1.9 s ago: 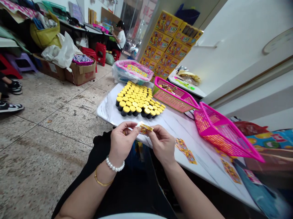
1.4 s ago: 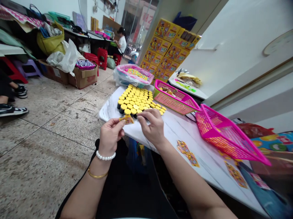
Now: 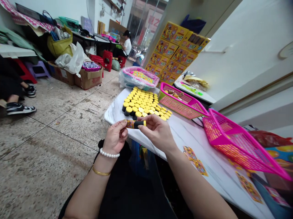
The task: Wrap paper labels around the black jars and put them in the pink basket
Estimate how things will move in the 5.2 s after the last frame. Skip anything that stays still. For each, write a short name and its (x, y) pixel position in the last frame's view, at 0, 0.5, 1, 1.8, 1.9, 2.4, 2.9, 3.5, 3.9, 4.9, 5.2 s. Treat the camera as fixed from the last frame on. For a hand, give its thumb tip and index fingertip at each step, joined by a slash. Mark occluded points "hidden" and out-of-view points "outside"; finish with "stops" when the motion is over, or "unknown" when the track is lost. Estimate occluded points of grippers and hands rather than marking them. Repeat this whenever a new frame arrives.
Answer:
yellow printed label sleeve: (130, 124) (137, 124) (139, 131) (154, 140) (154, 141) (159, 145) (155, 146) (154, 141) (153, 138) (152, 140) (155, 143)
black jar with yellow lid: (140, 125) (143, 126) (145, 132) (157, 141) (158, 142) (162, 146) (157, 149) (157, 143) (156, 140) (154, 141) (157, 144)
left hand: (129, 121)/(126, 123) (135, 123)/(133, 126) (149, 134)/(145, 132) (161, 143)/(160, 139) (163, 145)/(163, 140) (160, 137)/(155, 145) (159, 135)/(154, 146) (162, 138)/(154, 140) (162, 139)/(154, 140) (157, 136)/(154, 139) (157, 135)/(153, 145)
right hand: (137, 126)/(143, 122) (140, 131)/(144, 123) (149, 137)/(147, 125) (159, 146)/(160, 137) (160, 146)/(160, 140) (164, 150)/(163, 140) (160, 152)/(159, 146) (157, 145)/(160, 143) (158, 144)/(160, 141) (157, 142)/(154, 134) (160, 145)/(156, 140)

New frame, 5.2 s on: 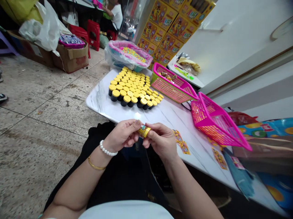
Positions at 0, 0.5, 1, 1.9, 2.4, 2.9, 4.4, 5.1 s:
black jar with yellow lid: (145, 131) (140, 133) (144, 138) hidden hidden hidden hidden hidden
yellow printed label sleeve: hidden hidden hidden (177, 134) (145, 143) (124, 153) (101, 148) (104, 149)
left hand: (144, 121)/(141, 131) (143, 118)/(140, 126) (149, 124)/(140, 122) (158, 131)/(150, 130) (147, 145)/(143, 145) (117, 151)/(116, 157) (93, 152)/(86, 149) (103, 152)/(103, 147)
right hand: (148, 132)/(144, 126) (141, 135)/(142, 130) (144, 142)/(144, 141) (179, 135)/(179, 136) (150, 149)/(148, 150) (129, 147)/(128, 158) (107, 143)/(108, 153) (121, 110)/(125, 99)

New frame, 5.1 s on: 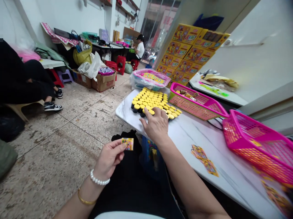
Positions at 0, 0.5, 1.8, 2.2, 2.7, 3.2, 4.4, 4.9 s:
yellow printed label sleeve: (128, 144) (126, 132) (134, 136) (139, 143) (173, 140) (176, 132) (171, 133) (166, 132)
black jar with yellow lid: hidden (142, 119) (139, 137) (142, 144) (180, 145) (179, 134) (173, 135) (169, 134)
left hand: (128, 144)/(126, 143) (122, 131)/(122, 131) (130, 133)/(128, 133) (146, 143)/(145, 141) (185, 139)/(182, 141) (178, 127)/(173, 132) (174, 124)/(168, 132) (171, 123)/(168, 135)
right hand: (142, 119)/(145, 111) (141, 122)/(143, 114) (139, 141)/(142, 134) (145, 147)/(144, 139) (180, 150)/(185, 140) (178, 138)/(180, 130) (176, 134)/(174, 130) (174, 135)/(174, 131)

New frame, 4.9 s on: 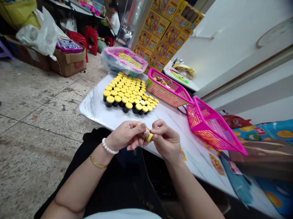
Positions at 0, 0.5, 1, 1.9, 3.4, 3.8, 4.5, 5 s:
yellow printed label sleeve: (145, 134) (146, 130) (144, 127) (149, 132) hidden hidden hidden hidden
black jar with yellow lid: (148, 136) (148, 133) (149, 130) (152, 135) hidden hidden hidden hidden
yellow printed label sleeve: hidden hidden hidden hidden (165, 131) (142, 129) (136, 122) (142, 122)
yellow printed label sleeve: hidden hidden hidden hidden hidden (143, 135) (141, 130) (142, 129)
left hand: (151, 124)/(147, 135) (149, 120)/(145, 133) (155, 125)/(148, 131) (154, 124)/(151, 139) (164, 132)/(156, 137) (143, 123)/(136, 129) (133, 118)/(130, 122) (135, 118)/(134, 124)
right hand: (154, 137)/(154, 132) (150, 136)/(152, 131) (149, 131)/(149, 125) (155, 135)/(154, 129) (165, 136)/(164, 134) (145, 125)/(144, 129) (143, 121)/(146, 133) (146, 118)/(144, 130)

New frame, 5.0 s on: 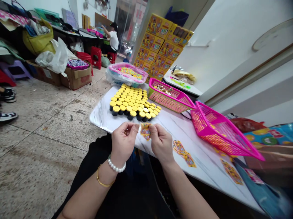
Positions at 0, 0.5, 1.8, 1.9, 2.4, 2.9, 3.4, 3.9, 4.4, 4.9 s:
yellow printed label sleeve: (146, 128) (143, 127) (130, 119) (128, 119) (126, 121) (129, 121) (128, 121) (129, 121) (141, 129) (129, 180)
black jar with yellow lid: (132, 115) (132, 115) (132, 115) (132, 115) (137, 115) (139, 117) (139, 121) (139, 120) (148, 131) (136, 184)
left hand: (139, 124)/(138, 130) (141, 126)/(137, 124) (133, 121)/(125, 122) (133, 122)/(128, 121) (127, 119)/(123, 119) (128, 120)/(125, 122) (126, 119)/(123, 121) (127, 118)/(125, 121) (140, 126)/(139, 130) (134, 184)/(132, 178)
right hand: (149, 124)/(148, 135) (149, 127)/(148, 136) (134, 119)/(133, 126) (133, 118)/(132, 126) (134, 115)/(137, 113) (140, 117)/(142, 114) (141, 122)/(143, 118) (137, 119)/(143, 118) (147, 139)/(153, 128) (137, 191)/(136, 181)

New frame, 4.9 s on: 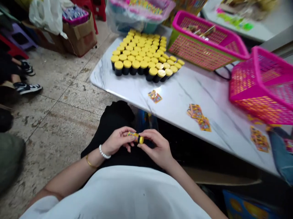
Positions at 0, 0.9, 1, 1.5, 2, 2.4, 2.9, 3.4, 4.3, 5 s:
yellow printed label sleeve: (133, 136) (143, 153) (142, 154) (147, 168) (140, 162) (165, 142) (251, 47) (216, 68) (241, 17) hidden
black jar with yellow lid: (139, 139) (147, 156) (147, 158) (155, 178) (147, 170) (172, 148) (270, 40) (233, 57) (250, 13) hidden
left hand: (136, 139)/(136, 136) (151, 160)/(155, 151) (150, 159)/(151, 142) (157, 174)/(151, 166) (150, 168)/(150, 164) (172, 131)/(167, 130) (289, 15)/(230, 54) (236, 58)/(209, 77) (223, 40)/(203, 57) (160, 76)/(151, 85)
right hand: (140, 145)/(139, 137) (148, 153)/(146, 147) (148, 158)/(148, 149) (152, 181)/(156, 168) (148, 169)/(148, 158) (165, 147)/(173, 139) (265, 48)/(257, 42) (224, 71)/(227, 68) (250, 18)/(256, 5) (162, 91)/(160, 95)

